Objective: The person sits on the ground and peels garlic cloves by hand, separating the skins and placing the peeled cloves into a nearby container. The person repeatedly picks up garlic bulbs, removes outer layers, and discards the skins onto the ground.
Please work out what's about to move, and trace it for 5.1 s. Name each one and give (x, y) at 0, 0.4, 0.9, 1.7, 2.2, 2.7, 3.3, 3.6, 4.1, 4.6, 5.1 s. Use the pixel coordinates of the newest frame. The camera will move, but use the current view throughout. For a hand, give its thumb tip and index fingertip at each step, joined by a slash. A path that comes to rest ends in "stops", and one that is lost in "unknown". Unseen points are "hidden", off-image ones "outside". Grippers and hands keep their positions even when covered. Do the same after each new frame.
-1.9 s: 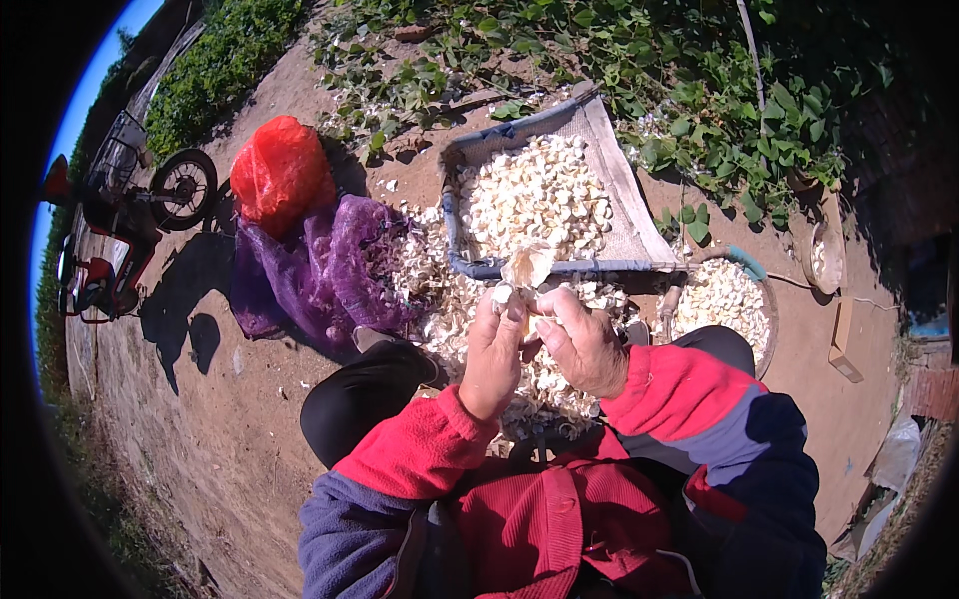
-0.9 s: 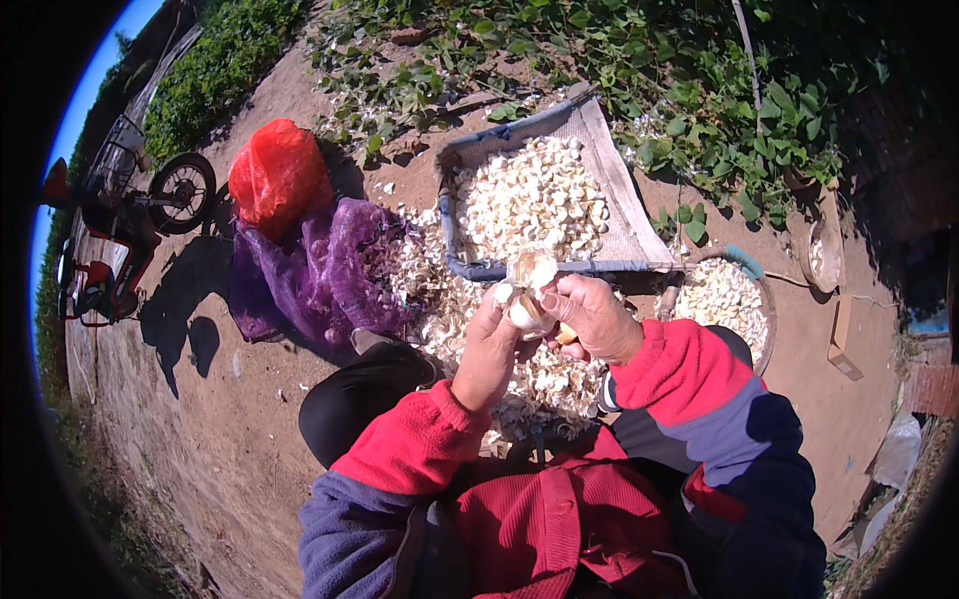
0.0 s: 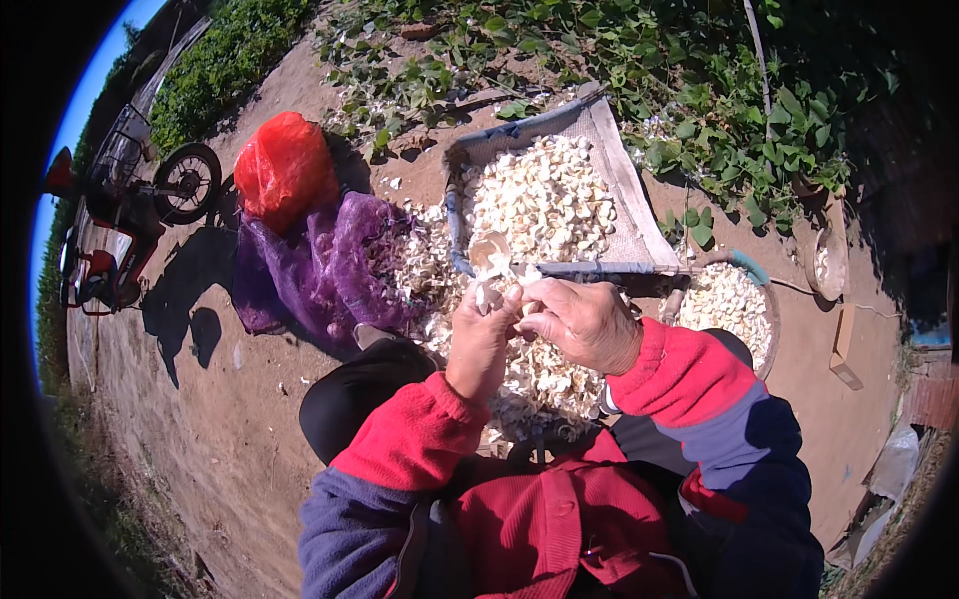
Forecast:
partly peeled garlic bulb: (499, 292) (506, 294) (496, 296) (533, 299) (515, 296) (539, 309) hidden hidden hidden hidden hidden
left hand: (511, 287)/(514, 286) (511, 294)/(520, 285) (501, 288)/(510, 291) (537, 309)/(541, 308) (510, 291)/(521, 289) (535, 327)/(533, 300) (495, 338)/(488, 329) (418, 305)/(415, 303) (388, 276)/(382, 273) (367, 278)/(363, 281) (361, 247)/(357, 247)
right hand: (530, 318)/(535, 292) (530, 323)/(539, 308) (528, 324)/(528, 300) (546, 319)/(534, 296) (553, 310)/(547, 292) (551, 321)/(548, 319) (599, 278)/(596, 254) (600, 295)/(596, 284) (555, 261)/(557, 249) (554, 291)/(554, 286) (575, 354)/(561, 319)

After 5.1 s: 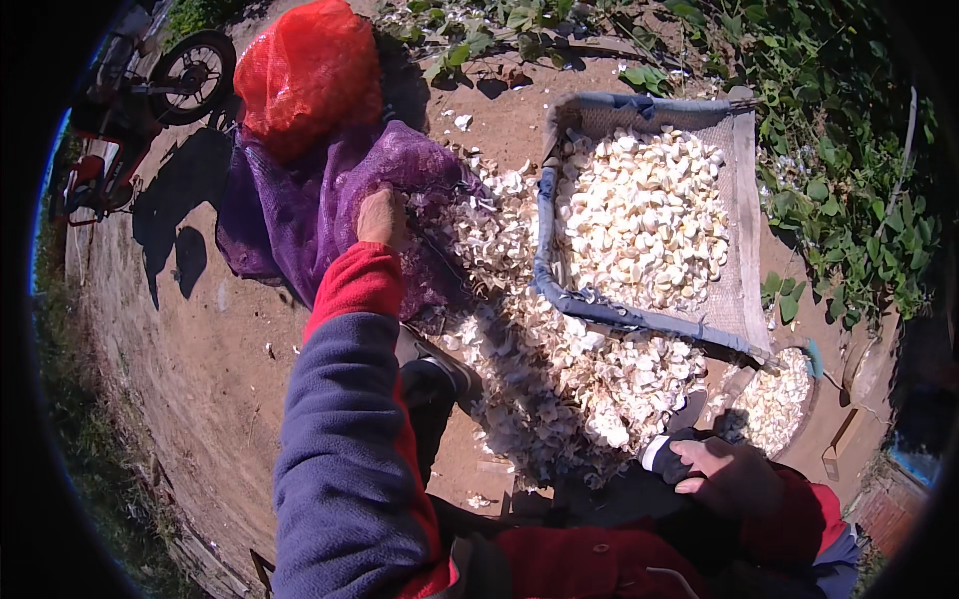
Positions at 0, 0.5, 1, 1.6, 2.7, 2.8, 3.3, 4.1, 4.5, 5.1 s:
whole white garlic bulb: hidden hidden (416, 224) (556, 427) (644, 480) (650, 484) (669, 485) (624, 450) (670, 482) (685, 497)
garlic clove: hidden hidden hidden hidden hidden hidden hidden (692, 484) (712, 463) (724, 460)
left hand: (397, 202)/(391, 200) (394, 218)/(392, 204) (419, 231)/(413, 214) (553, 454)/(552, 411) (640, 508)/(650, 456) (646, 511)/(658, 460) (672, 499)/(671, 448) (598, 430)/(635, 444) (678, 486)/(672, 488) (687, 506)/(695, 492)
right hand: (676, 492)/(677, 446) (686, 480)/(690, 438) (687, 483)/(691, 439) (644, 501)/(653, 465) (650, 494)/(653, 460) (654, 495)/(651, 460) (675, 495)/(691, 446) (718, 480)/(692, 432) (713, 463)/(710, 434) (739, 458)/(729, 436)

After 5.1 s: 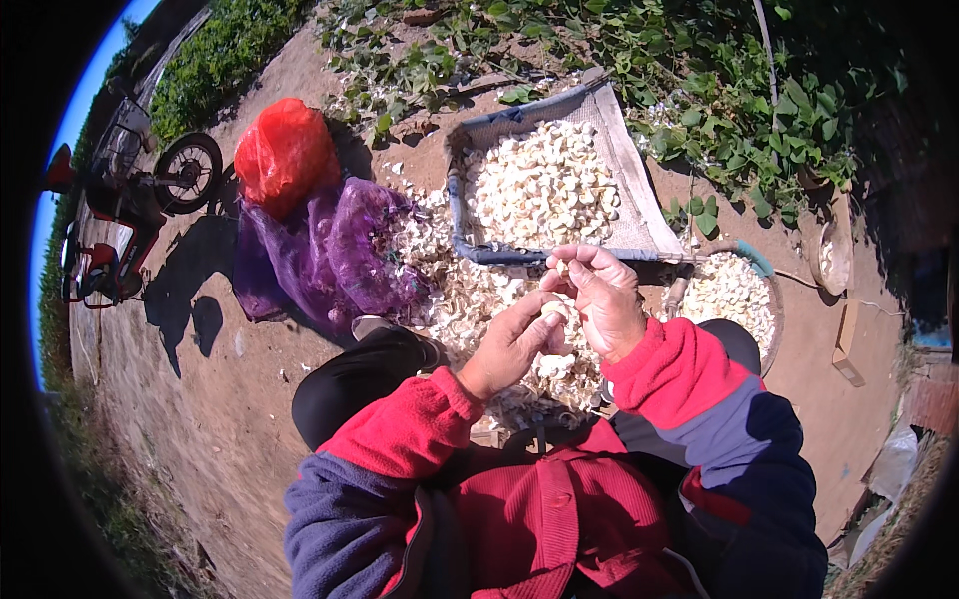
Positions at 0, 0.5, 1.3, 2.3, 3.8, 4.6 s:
whole white garlic bulb: (553, 313) (527, 271) (529, 314) (545, 283) (520, 260) (517, 253)
garlic clove: (565, 271) (611, 278) hidden hidden hidden hidden
left hand: (554, 317)/(567, 313) (517, 234)/(535, 248) (527, 277)/(544, 292) (519, 268)/(551, 259) (514, 261)/(523, 260) (495, 247)/(523, 240)
right hand: (573, 262)/(559, 252) (619, 255)/(599, 255) (807, 309)/(808, 300) (786, 268)/(776, 275) (538, 267)/(545, 261) (523, 275)/(540, 237)

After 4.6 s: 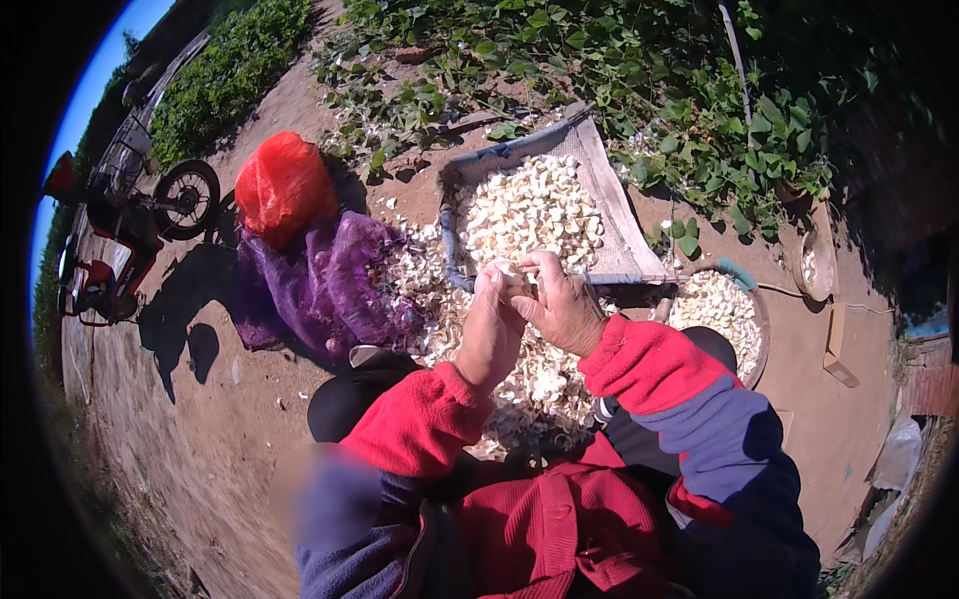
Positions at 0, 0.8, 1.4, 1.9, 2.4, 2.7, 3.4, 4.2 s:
whole white garlic bulb: (508, 277) (511, 284) (497, 294) (542, 297) (511, 285) (519, 283) (526, 284) (567, 309)
left hand: (488, 271)/(513, 265) (477, 270)/(500, 271) (476, 274)/(500, 284) (522, 289)/(549, 280) (498, 286)/(521, 276) (504, 280)/(523, 280) (508, 274)/(533, 274) (561, 304)/(578, 296)
right hand: (514, 297)/(529, 262) (529, 260)/(521, 258) (690, 218)/(681, 206) (580, 330)/(582, 299) (512, 298)/(520, 276) (531, 276)/(530, 268) (571, 238)/(555, 252) (593, 331)/(588, 299)

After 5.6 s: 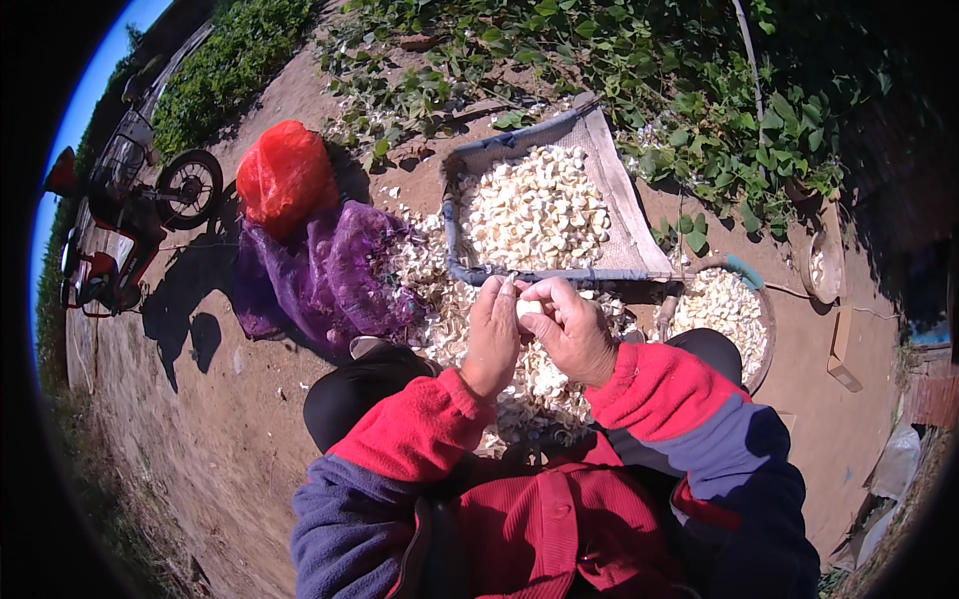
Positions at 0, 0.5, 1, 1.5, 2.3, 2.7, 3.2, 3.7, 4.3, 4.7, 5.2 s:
left hand: (510, 286)/(526, 291) (527, 311)/(532, 301) (520, 304)/(543, 299) (509, 292)/(530, 303) (520, 301)/(537, 298) (510, 298)/(529, 299) (523, 289)/(538, 292) (507, 288)/(522, 296) (516, 292)/(531, 314) (495, 289)/(520, 290) (507, 296)/(527, 299)
right hand: (529, 306)/(527, 296) (544, 301)/(539, 295) (566, 269)/(559, 287) (534, 330)/(530, 307) (529, 332)/(527, 303) (533, 309)/(526, 309) (553, 270)/(539, 286) (726, 251)/(712, 259) (569, 330)/(570, 303) (519, 326)/(517, 305) (538, 329)/(531, 315)

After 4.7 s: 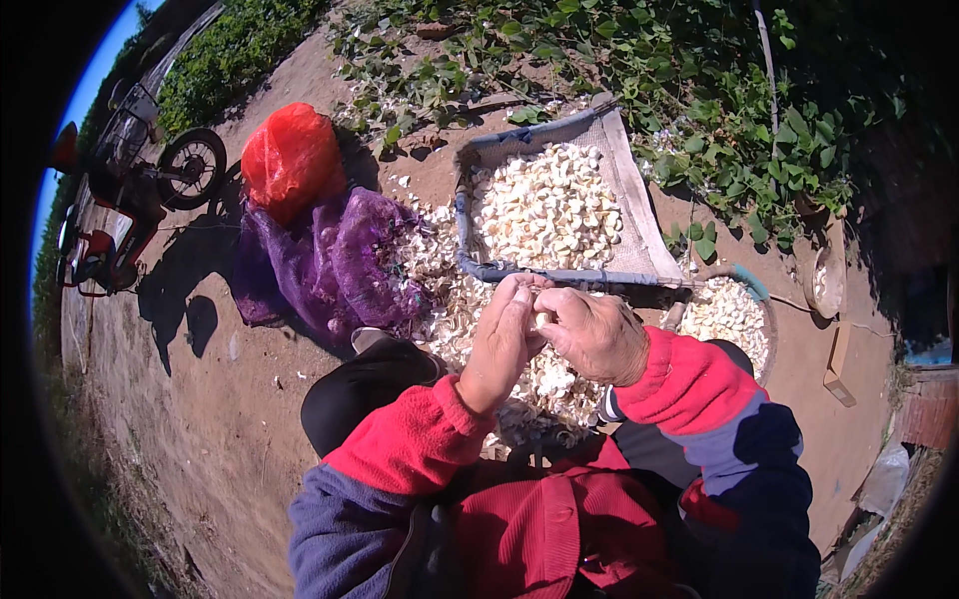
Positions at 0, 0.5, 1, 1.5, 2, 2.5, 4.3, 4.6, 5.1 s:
whole white garlic bulb: (538, 319) (543, 328) (542, 330) (541, 331) (532, 311) (534, 301) (536, 301) (539, 299) hidden
left hand: (520, 289)/(545, 291) (532, 298)/(551, 301) (531, 302)/(546, 322) (531, 302)/(543, 317) (523, 290)/(537, 291) (528, 296)/(526, 280) (530, 291)/(528, 280) (518, 279)/(529, 279) (528, 381)/(538, 345)
right hand: (544, 329)/(545, 307) (561, 333)/(557, 318) (557, 335)/(560, 323) (557, 335)/(555, 319) (552, 297)/(558, 279) (542, 321)/(545, 310) (536, 313)/(548, 290) (556, 288)/(541, 286) (587, 224)/(602, 183)

